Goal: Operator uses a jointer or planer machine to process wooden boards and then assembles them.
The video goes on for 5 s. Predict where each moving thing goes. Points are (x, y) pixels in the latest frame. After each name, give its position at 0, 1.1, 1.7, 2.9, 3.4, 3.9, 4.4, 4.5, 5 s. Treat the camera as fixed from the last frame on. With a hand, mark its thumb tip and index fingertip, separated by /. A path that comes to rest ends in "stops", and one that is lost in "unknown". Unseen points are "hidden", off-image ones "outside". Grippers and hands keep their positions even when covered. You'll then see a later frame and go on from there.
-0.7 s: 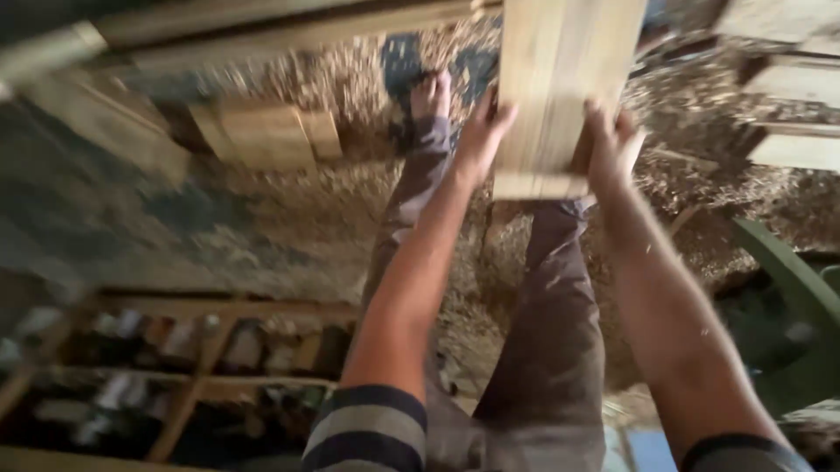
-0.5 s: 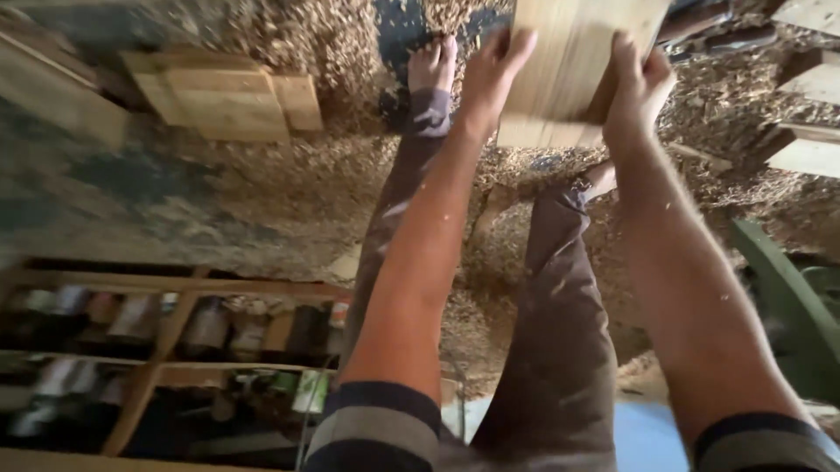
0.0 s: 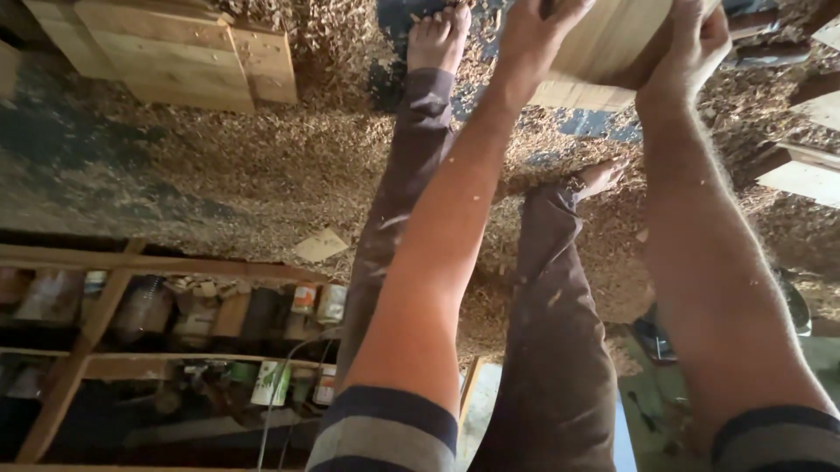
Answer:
wide wooden board with tenon ends: (614, 33) (592, 37) outside outside outside (657, 462) outside outside outside
left hand: outside outside outside outside (597, 4)/outside outside/(644, 462) outside outside outside
right hand: outside/(677, 15) (658, 18)/(697, 27) outside outside (671, 19)/(664, 0) outside/(641, 429) outside outside outside

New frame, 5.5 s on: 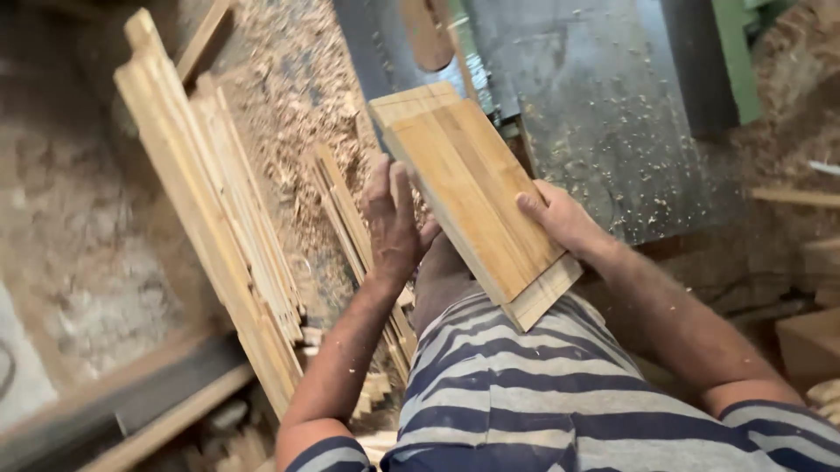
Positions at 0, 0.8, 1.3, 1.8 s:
wide wooden board with tenon ends: (472, 203) (466, 135) (451, 99) (447, 66)
left hand: (448, 213)/(405, 170) (411, 133)/(441, 120) (458, 120)/(446, 101) (459, 86)/(442, 76)
right hand: (517, 198)/(520, 194) (483, 221)/(520, 184) (457, 155)/(485, 134) (451, 123)/(478, 100)

